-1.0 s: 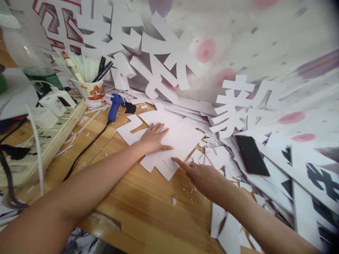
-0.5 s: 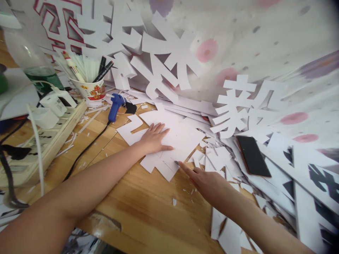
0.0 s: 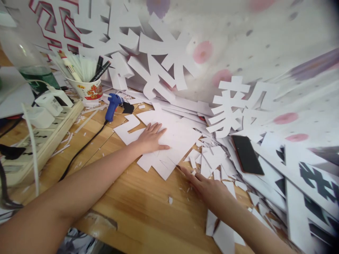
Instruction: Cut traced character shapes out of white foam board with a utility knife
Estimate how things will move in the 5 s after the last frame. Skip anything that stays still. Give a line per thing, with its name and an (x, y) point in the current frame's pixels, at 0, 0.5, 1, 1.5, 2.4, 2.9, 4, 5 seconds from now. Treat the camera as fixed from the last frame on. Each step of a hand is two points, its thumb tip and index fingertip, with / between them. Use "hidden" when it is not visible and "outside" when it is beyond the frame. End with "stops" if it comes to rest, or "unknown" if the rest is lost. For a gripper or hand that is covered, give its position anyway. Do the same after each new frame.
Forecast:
white foam board with traced character: (164, 140) (164, 142) (164, 143) (166, 144) (160, 146) (145, 154) stops
yellow and black utility knife: (183, 173) (193, 178) (207, 184) (209, 191) (205, 160) (199, 162) (188, 166) (189, 166)
left hand: (170, 148)/(166, 128) (159, 127)/(154, 119) (153, 125)/(149, 117) (153, 124)/(148, 115) (149, 140)/(140, 132) (171, 152)/(174, 138) unknown
right hand: (200, 185)/(182, 167) (207, 187)/(189, 169) (205, 184)/(194, 168) (198, 168)/(196, 156) (197, 143)/(198, 135) (186, 146)/(184, 140) (187, 169)/(192, 172) (190, 170)/(193, 169)

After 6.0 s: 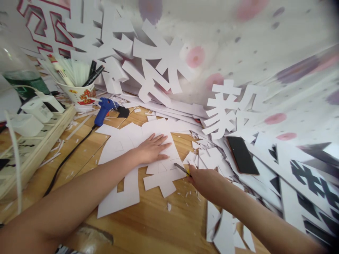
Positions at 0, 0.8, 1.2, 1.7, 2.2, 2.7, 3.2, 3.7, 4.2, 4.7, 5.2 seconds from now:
white foam board with traced character: (140, 159) (140, 159) (140, 159) (140, 159) (144, 157) (149, 162) (153, 163) (152, 164) (153, 164) (153, 166) (155, 168)
yellow and black utility knife: (189, 174) (186, 170) (186, 170) (214, 170) (228, 174) (262, 194) stops
small triangular white foam offcut: hidden hidden hidden hidden hidden hidden hidden hidden hidden (194, 180) (199, 186)
right hand: (192, 178)/(193, 177) (185, 173)/(189, 174) (186, 173)/(188, 170) (208, 172)/(212, 174) (208, 167)/(208, 165) (188, 174)/(185, 174) (194, 175)/(197, 179) (190, 171)/(193, 177) (194, 174)/(192, 174) (198, 177)/(194, 173) (203, 183)/(203, 183)

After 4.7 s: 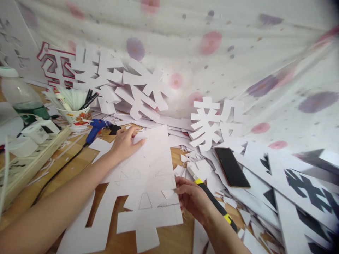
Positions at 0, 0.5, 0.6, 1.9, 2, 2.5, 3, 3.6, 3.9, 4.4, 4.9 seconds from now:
white foam board with traced character: (133, 181) (133, 184) (133, 184) (132, 179) (132, 180) (133, 178) (135, 177) (137, 174) (135, 177) (135, 176) (137, 179)
small white foam offcut strip: (169, 201) (169, 201) (169, 201) (167, 201) (166, 200) (167, 199) (167, 195) (174, 184) (199, 176) hidden hidden
small triangular white foam offcut: (168, 193) (170, 200) (171, 200) (166, 192) (166, 192) (167, 191) (171, 184) (171, 184) (171, 184) (171, 184) (174, 191)
left hand: (144, 140)/(140, 130) (146, 141)/(143, 131) (146, 140)/(143, 131) (144, 138)/(141, 129) (144, 139)/(141, 129) (143, 137)/(139, 128) (143, 137)/(139, 128) (141, 135)/(140, 127) (141, 137)/(141, 128) (140, 134)/(139, 126) (144, 137)/(143, 127)
right hand: (176, 192)/(174, 188) (179, 197)/(181, 198) (179, 197)/(181, 198) (171, 197)/(165, 190) (172, 198)/(166, 187) (175, 196)/(169, 190) (175, 191)/(177, 180) (176, 181)/(182, 182) (203, 171)/(207, 173) (187, 188)/(180, 187) (179, 186)/(182, 182)

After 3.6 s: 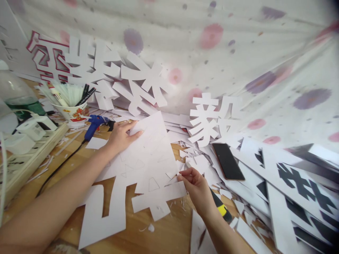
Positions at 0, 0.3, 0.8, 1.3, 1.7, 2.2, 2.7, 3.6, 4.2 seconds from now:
white foam board with traced character: (138, 169) (136, 172) (136, 171) (138, 175) (138, 174) (137, 174) (136, 171) (196, 130) (172, 133)
yellow and black utility knife: (216, 200) (216, 200) (216, 200) (216, 200) (216, 200) (216, 200) (216, 200) (216, 200) (211, 192)
small white foam offcut strip: (174, 179) (198, 170) hidden hidden hidden hidden hidden hidden hidden
small triangular white foam offcut: (171, 174) (171, 174) (171, 174) (175, 184) (174, 184) (174, 185) hidden hidden hidden
left hand: (141, 131)/(140, 123) (141, 133)/(140, 124) (140, 130)/(139, 122) (144, 133)/(143, 123) (144, 133)/(143, 123) (143, 132)/(143, 123) (140, 131)/(139, 123) (166, 151)/(168, 159) (156, 147)/(160, 148)
right hand: (176, 175)/(181, 176) (202, 165)/(205, 167) (187, 182)/(180, 181) (179, 180)/(182, 176) (176, 182)/(180, 181) (176, 183)/(177, 187) (200, 170)/(199, 182) (197, 169)/(195, 166) (196, 183)/(202, 177)

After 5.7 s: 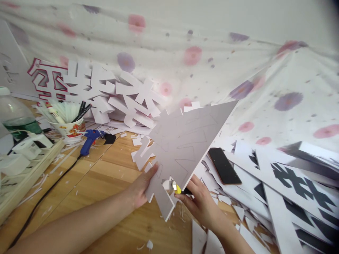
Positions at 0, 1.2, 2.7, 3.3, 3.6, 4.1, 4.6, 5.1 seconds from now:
white foam board with traced character: (177, 147) (175, 150) (180, 151) (182, 148) (185, 148) (184, 147) (177, 146) (179, 147)
yellow and black utility knife: (184, 190) (190, 189) (193, 193) (182, 207) (183, 210) (184, 208) (179, 192) (179, 196)
left hand: (159, 164)/(168, 168) (160, 165)/(167, 167) (161, 164)/(164, 163) (161, 162)/(169, 164) (161, 164)/(167, 163) (160, 163)/(165, 160) (158, 162)/(161, 157) (159, 163)/(161, 158)
right hand: (176, 194)/(173, 186) (184, 189)/(179, 186) (183, 191)/(182, 188) (178, 193)/(176, 202) (175, 197)/(178, 209) (178, 199)/(180, 208) (177, 199)/(170, 180) (176, 206)/(168, 180)

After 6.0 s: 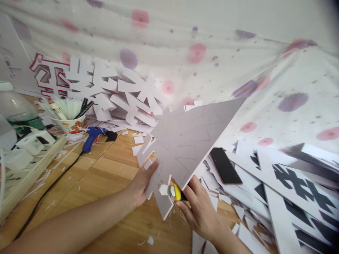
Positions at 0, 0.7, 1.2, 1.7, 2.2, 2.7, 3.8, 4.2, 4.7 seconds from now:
yellow and black utility knife: (181, 194) (181, 193) (181, 192) (182, 192) (184, 191) (191, 188) (191, 189) (183, 195) (188, 190)
left hand: (161, 161)/(163, 156) (160, 161)/(163, 157) (161, 161)/(164, 158) (160, 161)/(163, 158) (160, 162)/(163, 159) (161, 163)/(164, 160) (161, 164)/(166, 162) stops
right hand: (177, 203)/(170, 179) (176, 201)/(170, 180) (177, 199)/(173, 184) (177, 199)/(174, 185) (179, 196)/(176, 180) (183, 192)/(180, 177) (183, 191)/(179, 174) (178, 201)/(173, 183) (182, 191)/(177, 173)

